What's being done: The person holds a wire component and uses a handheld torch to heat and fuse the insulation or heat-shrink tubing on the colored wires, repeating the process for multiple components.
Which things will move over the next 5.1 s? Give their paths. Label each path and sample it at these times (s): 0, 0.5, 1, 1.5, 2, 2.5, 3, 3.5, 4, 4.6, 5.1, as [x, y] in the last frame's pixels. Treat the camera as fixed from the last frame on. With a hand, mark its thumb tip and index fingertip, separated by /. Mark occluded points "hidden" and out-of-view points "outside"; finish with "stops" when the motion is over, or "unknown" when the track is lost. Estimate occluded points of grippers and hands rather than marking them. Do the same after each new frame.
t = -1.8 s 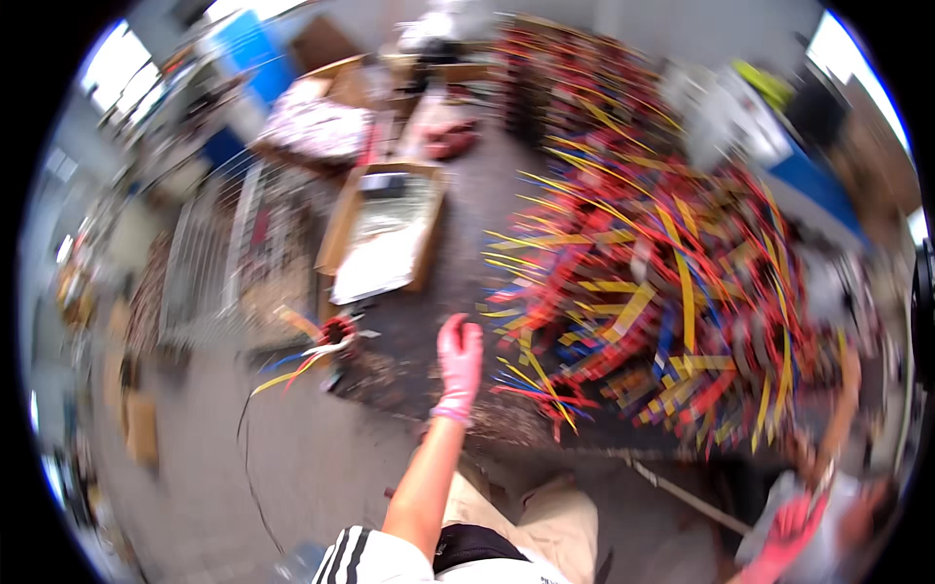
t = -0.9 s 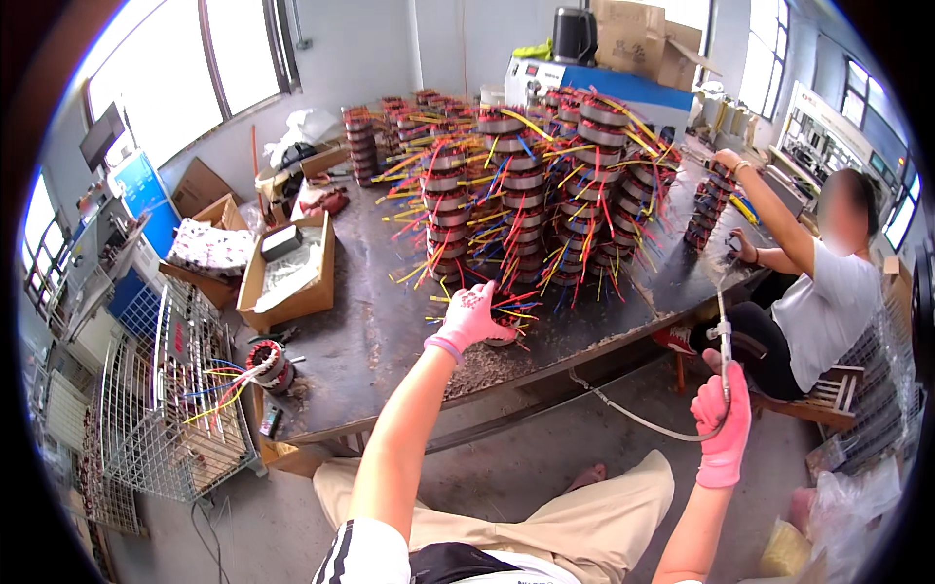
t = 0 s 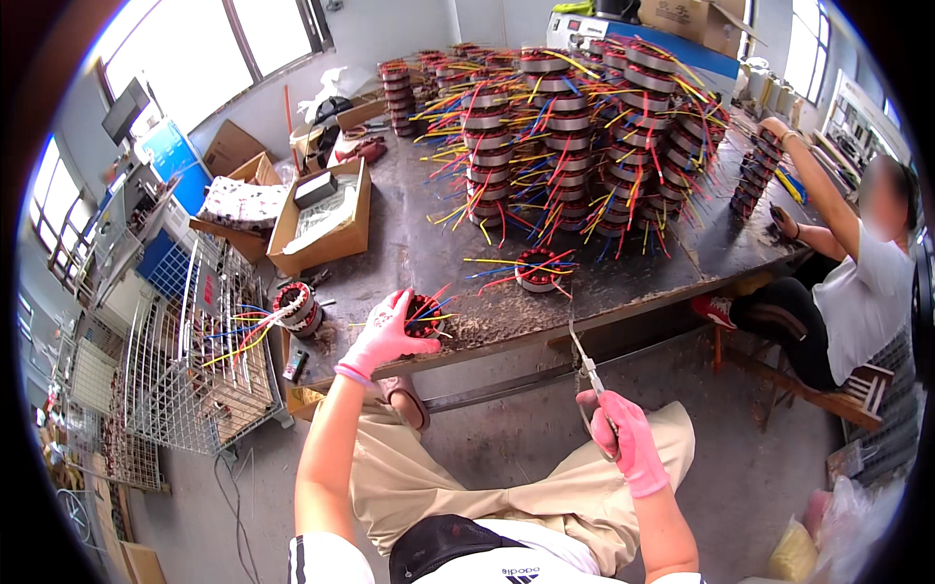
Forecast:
ring-shaped motor stator with colored wires: [418, 317] [427, 323] [426, 321] [416, 314] [435, 333] [433, 335] [425, 338] stops
handheld gas torch with hose: [592, 374] [550, 372] [559, 368] [561, 387] [519, 414] [518, 418] [506, 425] [499, 426] stops
left hand: [435, 348]/[406, 290] [459, 342]/[427, 291] [451, 314]/[425, 295] [436, 338]/[415, 291] [443, 362]/[431, 302] [465, 360]/[433, 301] [429, 369]/[421, 307] [424, 370]/[420, 307] stops
right hand: [606, 392]/[581, 403] [560, 383]/[540, 395] [572, 380]/[549, 393] [572, 404]/[551, 414] [526, 430]/[511, 436] [526, 434]/[511, 440] [514, 442]/[498, 448] [506, 443]/[491, 449] stops

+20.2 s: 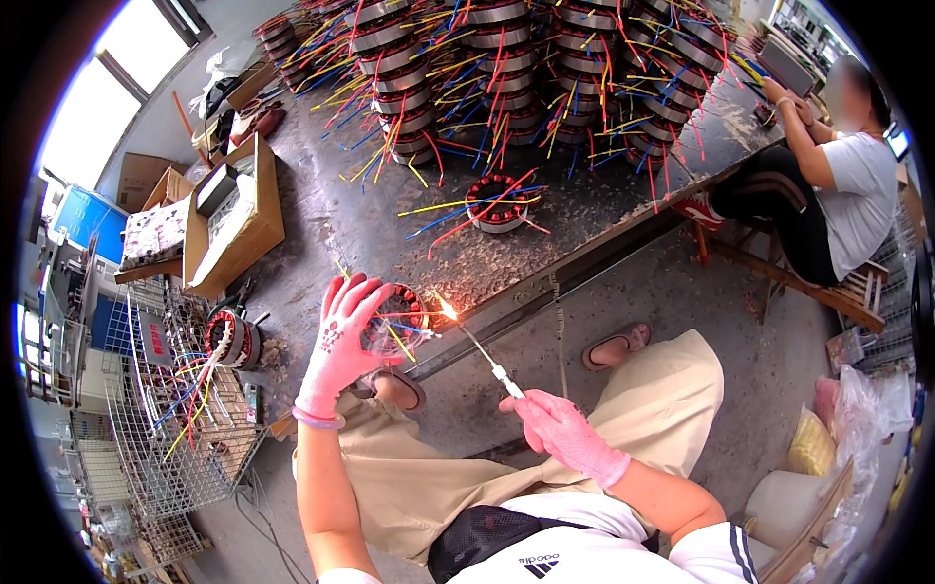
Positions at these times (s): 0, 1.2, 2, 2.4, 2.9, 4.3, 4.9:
ring-shaped motor stator with colored wires: [393, 318] [388, 319] [386, 319] [385, 320] [385, 320] [389, 319] [387, 347]
handheld gas torch with hose: [507, 381] [500, 381] [501, 379] [501, 379] [500, 379] [511, 379] [577, 339]
left hand: [395, 357]/[390, 286] [392, 357]/[388, 288] [391, 358]/[386, 288] [392, 359]/[385, 288] [392, 359]/[384, 288] [392, 359]/[387, 290] [402, 412]/[393, 302]
right hand: [519, 400]/[500, 410] [514, 401]/[496, 409] [514, 400]/[498, 408] [515, 402]/[501, 415] [513, 400]/[497, 409] [523, 400]/[507, 408] [594, 363]/[571, 375]

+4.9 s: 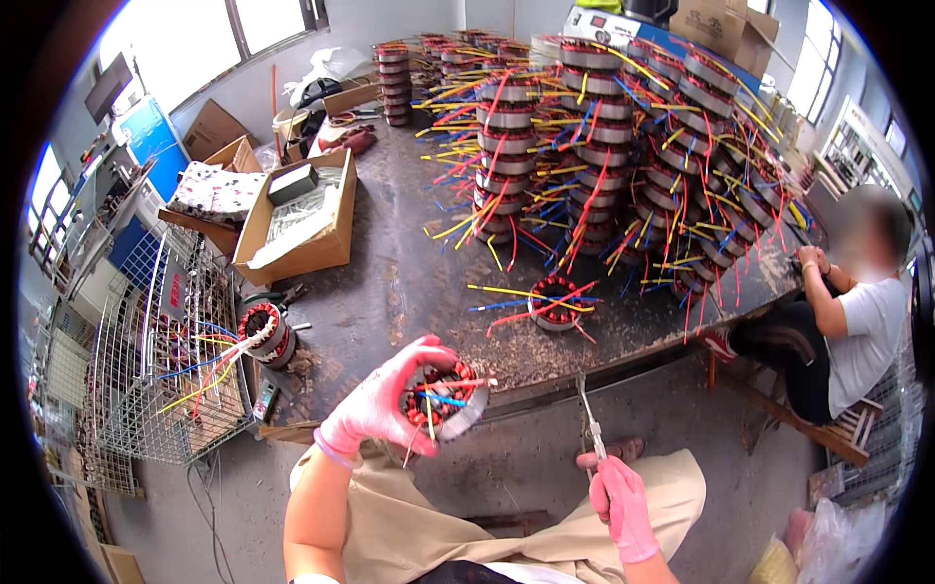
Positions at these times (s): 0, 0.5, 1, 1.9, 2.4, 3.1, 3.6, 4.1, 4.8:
ring-shaped motor stator with colored wires: [440, 400] [435, 412] [426, 379] stops
handheld gas torch with hose: [596, 437] [591, 444] [555, 459] [521, 457] [520, 457] [519, 458] [519, 457] [518, 457] [545, 452]
left hand: [438, 460]/[454, 363] [421, 476]/[449, 376] [426, 422]/[434, 355] stops
right hand: [607, 459]/[582, 466] [602, 467]/[577, 470] [567, 484]/[546, 483] [534, 477]/[512, 481] [532, 480]/[512, 485] [530, 479]/[509, 482] [530, 482]/[510, 487] [529, 480]/[510, 484] [554, 476]/[532, 477]

